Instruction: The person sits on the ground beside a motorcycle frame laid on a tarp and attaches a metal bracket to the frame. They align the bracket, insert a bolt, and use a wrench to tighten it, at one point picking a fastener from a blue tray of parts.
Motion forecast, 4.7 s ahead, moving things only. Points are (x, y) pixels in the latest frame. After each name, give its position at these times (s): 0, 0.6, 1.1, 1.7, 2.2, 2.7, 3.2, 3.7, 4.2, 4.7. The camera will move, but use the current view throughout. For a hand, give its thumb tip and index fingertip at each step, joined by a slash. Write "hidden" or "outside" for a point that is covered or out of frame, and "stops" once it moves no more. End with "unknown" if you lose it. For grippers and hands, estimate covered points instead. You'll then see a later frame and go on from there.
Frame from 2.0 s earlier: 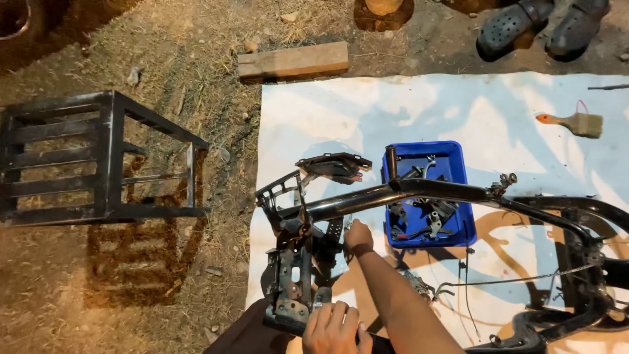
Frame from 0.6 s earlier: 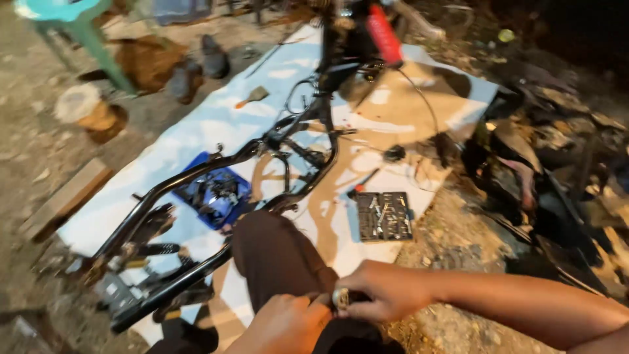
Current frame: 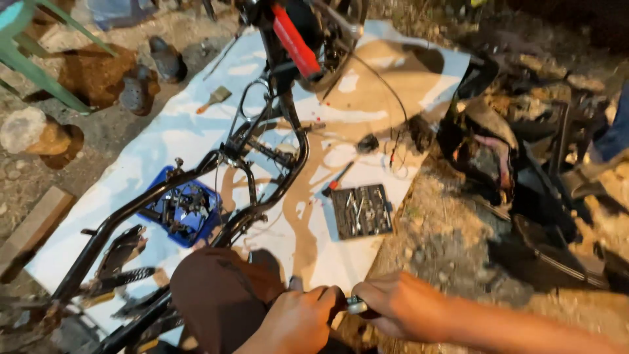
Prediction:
ratchet wrench: (360, 306) (376, 280) (381, 272) (385, 278) (336, 308) (350, 337) (354, 283) (356, 251) (380, 240) (374, 234)
long socket extension bar: (342, 305) (351, 281) (346, 272) (327, 278) (246, 317) outside (292, 302) (333, 258) (375, 219) (366, 189)
left hand: (325, 316)/(330, 300) (340, 293)/(340, 283) (342, 283)/(342, 270) (333, 285)/(323, 278) (316, 318)/(312, 308) (335, 353)/(318, 344) outside/(271, 341) (334, 225)/(344, 229) (351, 223)/(347, 221) (352, 225)/(348, 228)
right hand: (372, 320)/(368, 302) (385, 291)/(375, 282) (370, 291)/(360, 264) (379, 271)/(368, 271) (335, 319)/(342, 307) outside outside/(429, 328) (362, 265)/(354, 261) (373, 234)/(371, 242) (373, 195)/(380, 196)

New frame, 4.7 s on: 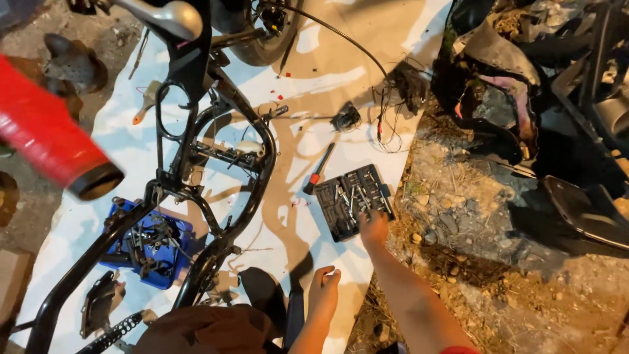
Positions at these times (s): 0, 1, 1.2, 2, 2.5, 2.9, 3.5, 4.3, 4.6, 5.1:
ratchet wrench: (364, 284) (348, 272) (344, 284) (361, 287) (348, 299) (335, 311) (316, 328) outside outside outside
short socket extension bar: hidden (341, 247) (339, 256) (356, 286) (339, 274) (326, 265) (298, 322) outside outside outside
small chrome socket: (330, 273) hidden hidden hidden hidden hidden (310, 323) outside outside outside
left hand: (338, 272)/(334, 271) (340, 270)/(329, 260) (339, 264)/(334, 265) (349, 299)/(353, 286) outside (338, 262)/(330, 261) (305, 333)/(304, 314) outside outside outside
right hand: (361, 213)/(369, 212) (343, 248)/(340, 247) (344, 258)/(339, 259) (364, 288)/(377, 294) (434, 349)/outside (392, 265)/(390, 283) (318, 327)/(320, 327) outside outside outside

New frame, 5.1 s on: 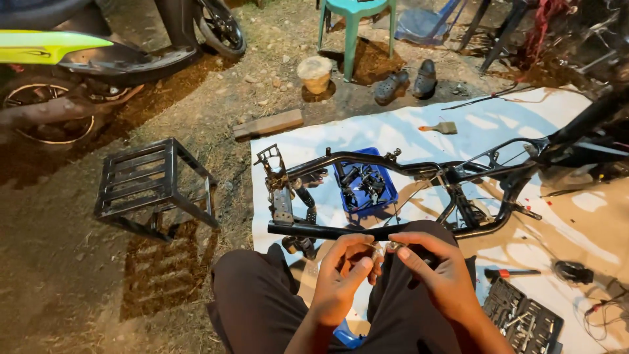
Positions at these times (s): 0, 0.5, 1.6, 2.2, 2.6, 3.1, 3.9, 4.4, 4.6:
ratchet wrench: (421, 256) (418, 241) (420, 242) (417, 245) (417, 244) (423, 243) stops
short socket extension bar: (374, 252) (368, 246) (363, 242) (365, 248) (369, 250) (370, 253) (382, 254) (380, 255) (384, 252)
small chrome socket: (392, 245) (392, 231) (393, 234) (388, 243) (386, 246) (398, 242) stops
left hand: (366, 258)/(371, 240) (367, 256)/(362, 238) (366, 247)/(360, 234) (370, 251)/(366, 241) (367, 251)/(366, 245) (370, 258)/(364, 246) (377, 260)/(379, 256) (373, 262)/(373, 264) (376, 262)/(379, 259)
right hand: (402, 252)/(394, 239) (398, 235)/(393, 225) (397, 241)/(394, 227) (390, 252)/(389, 236) (390, 254)/(387, 241) (401, 253)/(400, 238) (398, 256)/(394, 242) (397, 253)/(394, 243) (398, 249)/(395, 241)

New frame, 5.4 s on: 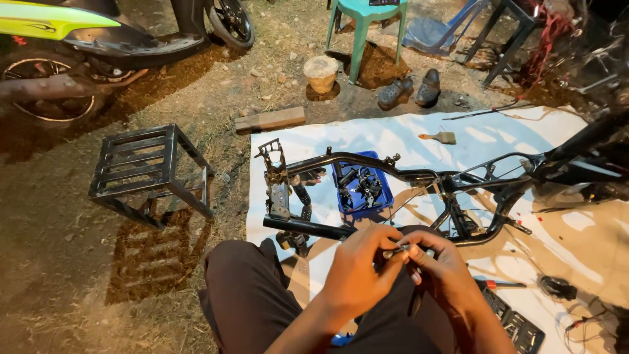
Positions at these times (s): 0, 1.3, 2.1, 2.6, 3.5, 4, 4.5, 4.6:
ratchet wrench: (423, 267) hidden (374, 263) (351, 289) (350, 262) (351, 256) stops
short socket extension bar: (392, 253) hidden (357, 261) (314, 240) (321, 236) (330, 240) stops
small chrome socket: (404, 248) hidden hidden (316, 252) (313, 232) hidden hidden hidden
left hand: (397, 254)/(392, 242) (373, 255)/(398, 283) (344, 250)/(352, 263) (311, 232)/(315, 223) (313, 234)/(313, 229) (324, 241)/(323, 235) stops
right hand: (412, 248)/(402, 246) (375, 319)/(375, 309) (374, 266)/(368, 237) (351, 272)/(341, 271) (353, 243)/(346, 245) (357, 242)/(354, 245) (357, 238)/(354, 239) (357, 237)/(355, 238)

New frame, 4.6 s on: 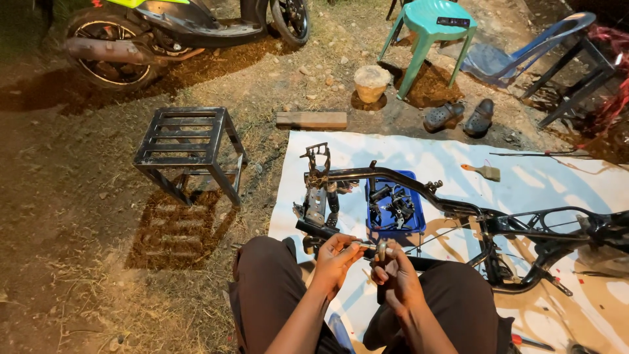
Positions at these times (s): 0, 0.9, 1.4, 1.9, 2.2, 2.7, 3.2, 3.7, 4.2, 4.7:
ratchet wrench: (381, 264) (376, 265) (373, 235) (355, 176) (344, 179) (340, 181) (340, 182) (337, 178) (335, 177) (338, 184)
short socket extension bar: (362, 245) (360, 244) (360, 224) (342, 174) hidden hidden hidden hidden hidden hidden
left hand: (355, 245)/(355, 240) (355, 245)/(356, 240) (351, 214)/(351, 231) (316, 160)/(316, 166) (317, 164)/(315, 167) (319, 166)/(317, 168) (321, 165)/(320, 168) (323, 165)/(321, 169) (323, 167)/(324, 169) (330, 171)/(329, 170)
right hand: (391, 249)/(388, 250) (383, 249)/(367, 261) (381, 223)/(371, 237) (352, 173)/(353, 186) (340, 176)/(349, 186) (336, 178)/(341, 188) (339, 184)/(340, 183) (338, 183)/(338, 179) (338, 183)/(335, 178) (337, 185)/(339, 188)

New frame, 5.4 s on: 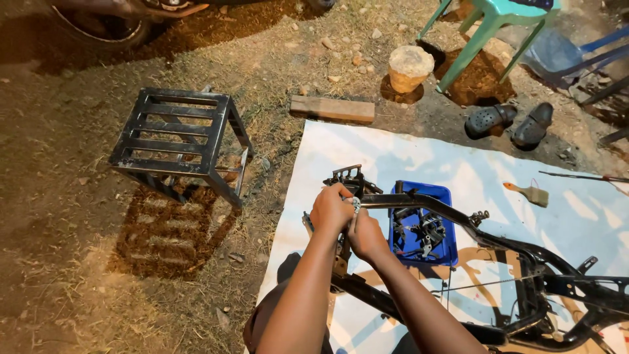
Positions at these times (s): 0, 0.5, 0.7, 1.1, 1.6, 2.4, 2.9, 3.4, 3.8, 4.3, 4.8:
ratchet wrench: (354, 214) (373, 209) (360, 219) (362, 213) (356, 213) (360, 213) (361, 210) (358, 208) (360, 211) (362, 214) (363, 215)
left hand: (351, 200)/(348, 198) (359, 204)/(352, 200) (351, 187)/(348, 187) (355, 194)/(350, 193) (356, 202)/(355, 197) (356, 203)/(354, 198) (356, 201)/(355, 197) (359, 198)/(354, 195) (368, 198)/(353, 195) (366, 198)/(322, 171) (370, 200)/(319, 172)
right hand: (354, 215)/(359, 218) (372, 213)/(375, 217) (363, 224)/(366, 221) (363, 219)/(369, 219) (343, 216)/(348, 220) (356, 215)/(362, 219) (360, 213)/(363, 216) (357, 219)/(365, 218) (355, 222)/(366, 216) (357, 222)/(366, 221) (362, 221)/(365, 220)

